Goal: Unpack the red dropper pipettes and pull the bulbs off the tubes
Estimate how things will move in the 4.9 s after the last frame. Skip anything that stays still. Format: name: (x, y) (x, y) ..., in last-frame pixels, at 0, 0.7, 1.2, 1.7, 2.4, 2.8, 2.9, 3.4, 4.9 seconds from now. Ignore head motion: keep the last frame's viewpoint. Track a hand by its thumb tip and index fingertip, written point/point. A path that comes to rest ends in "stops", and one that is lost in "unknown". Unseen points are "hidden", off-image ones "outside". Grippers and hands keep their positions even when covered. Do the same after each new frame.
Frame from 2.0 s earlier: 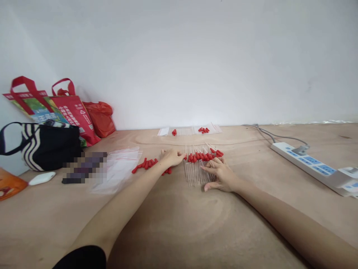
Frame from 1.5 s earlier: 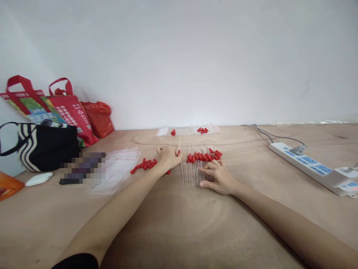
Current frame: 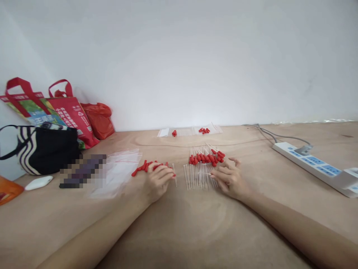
red dropper bulb: (173, 175) (145, 162) (141, 161) hidden hidden hidden hidden hidden hidden
clear dropper tube: (213, 176) (184, 170) hidden hidden hidden hidden hidden hidden hidden
red dropper bulb: hidden hidden hidden (191, 158) (180, 174) (186, 179) (186, 179) (186, 183) (146, 164)
clear dropper tube: hidden hidden hidden (191, 150) (194, 172) (195, 180) (195, 180) (194, 184) (176, 173)
left hand: (174, 175)/(176, 179) (149, 164)/(145, 162) (149, 161)/(146, 162) (194, 160)/(187, 161) (177, 176)/(177, 174) (184, 183)/(185, 176) (186, 184)/(188, 177) (185, 182)/(185, 184) (155, 163)/(153, 164)
right hand: (210, 177)/(207, 178) (186, 173)/(184, 176) (173, 183)/(180, 174) (214, 163)/(213, 162) (201, 178)/(198, 164) (198, 181)/(195, 179) (198, 181)/(195, 179) (199, 183)/(197, 184) (175, 179)/(179, 178)

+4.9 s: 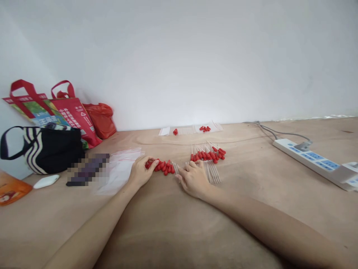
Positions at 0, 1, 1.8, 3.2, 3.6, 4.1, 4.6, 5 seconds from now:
red dropper bulb: hidden (193, 158) (185, 176) (146, 160) (141, 168) (132, 181) (131, 178) (131, 175)
clear dropper tube: hidden (193, 149) (194, 175) (182, 169) hidden hidden hidden hidden
left hand: (157, 161)/(155, 162) (195, 157)/(188, 161) (183, 176)/(183, 176) (149, 163)/(145, 160) (174, 174)/(174, 170) (184, 184)/(188, 175) (153, 176)/(151, 177) (132, 177)/(130, 175)
right hand: (177, 175)/(182, 175) (219, 159)/(216, 162) (200, 175)/(192, 172) (187, 170)/(186, 172) (181, 176)/(182, 177) (204, 156)/(208, 154) (207, 156)/(209, 157) (215, 156)/(214, 154)

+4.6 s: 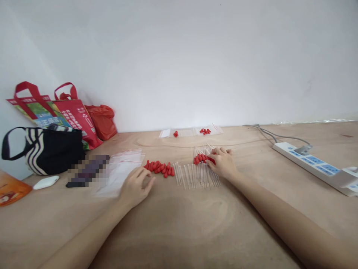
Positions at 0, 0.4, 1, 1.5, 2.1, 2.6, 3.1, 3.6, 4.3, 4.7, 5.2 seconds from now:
red dropper bulb: (131, 179) (131, 177) (131, 160) hidden hidden hidden hidden hidden hidden hidden hidden
red dropper bulb: (211, 159) (214, 156) (212, 162) (203, 176) (200, 183) (215, 174) (225, 167) (222, 169) stops
clear dropper tube: hidden (206, 152) (201, 158) (193, 179) (192, 184) (178, 176) (179, 168) hidden hidden hidden hidden
left hand: (153, 179)/(151, 179) (133, 179)/(130, 177) (141, 158)/(140, 159) (193, 180)/(193, 179) (189, 183)/(189, 185) (177, 179)/(179, 180) (175, 172)/(182, 165) (187, 181)/(190, 177) (184, 186)/(191, 177) (183, 174)/(186, 172) (197, 159)/(193, 162)
right hand: (208, 159)/(209, 160) (215, 158)/(214, 157) (216, 165)/(212, 162) (208, 177)/(202, 173) (201, 184)/(200, 183) (214, 176)/(211, 178) (225, 169)/(224, 169) (220, 170)/(218, 171) (222, 168)/(223, 173) (221, 167)/(223, 171) (226, 160)/(227, 166)

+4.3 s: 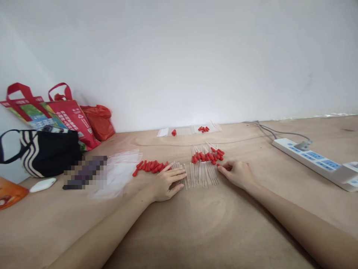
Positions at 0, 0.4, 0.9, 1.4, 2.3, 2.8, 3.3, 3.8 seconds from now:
red dropper bulb: hidden hidden (194, 157) (188, 179) (176, 181) (178, 168) (187, 171) (190, 170)
clear dropper tube: hidden hidden (194, 149) (201, 176) (212, 180) (225, 160) (225, 166) (218, 166)
left hand: (182, 186)/(189, 177) (180, 174)/(183, 171) (195, 158)/(191, 161) (183, 183)/(182, 183) (177, 182)/(179, 186) (177, 173)/(178, 164) (193, 175)/(188, 172) (192, 175)/(188, 172)
right hand: (220, 167)/(221, 171) (219, 165)/(222, 170) (224, 159)/(225, 164) (208, 181)/(205, 168) (213, 181)/(209, 181) (228, 164)/(222, 163) (226, 169)/(220, 166) (223, 170)/(216, 167)

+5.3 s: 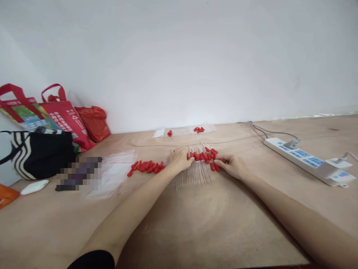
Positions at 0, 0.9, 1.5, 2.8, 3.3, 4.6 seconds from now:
red dropper bulb: (192, 156) (185, 182) (182, 187) (171, 176) (136, 160) hidden
clear dropper tube: (191, 149) (195, 179) (190, 187) (185, 169) hidden hidden
left hand: (193, 158)/(189, 160) (178, 185)/(179, 186) (179, 186)/(180, 190) (176, 184)/(171, 178) (141, 161)/(141, 158) (191, 155)/(184, 161)
right hand: (216, 161)/(215, 161) (196, 178)/(192, 174) (195, 186)/(194, 186) (189, 172)/(187, 172) (176, 180)/(183, 175) (221, 157)/(223, 165)

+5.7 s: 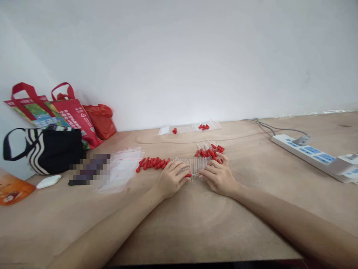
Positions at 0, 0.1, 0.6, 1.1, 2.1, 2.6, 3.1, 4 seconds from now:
red dropper bulb: (188, 176) (188, 176) (186, 178) (138, 152) (143, 160) hidden hidden hidden
clear dropper tube: (196, 176) (196, 176) (198, 178) (198, 158) (194, 170) hidden hidden hidden
red dropper bulb: hidden hidden hidden hidden hidden (200, 152) (198, 159) (192, 177)
clear dropper tube: hidden hidden hidden hidden hidden (199, 146) (200, 154) (200, 177)
left hand: (189, 178)/(192, 172) (189, 178)/(189, 177) (182, 177)/(185, 181) (140, 155)/(138, 149) (151, 156)/(148, 157) (200, 153)/(194, 157) unknown
right hand: (201, 174)/(199, 175) (202, 175)/(201, 177) (208, 176)/(207, 178) (203, 161)/(200, 161) (188, 180)/(192, 172) (210, 170)/(209, 166) (213, 164)/(210, 161) (201, 178)/(199, 177)

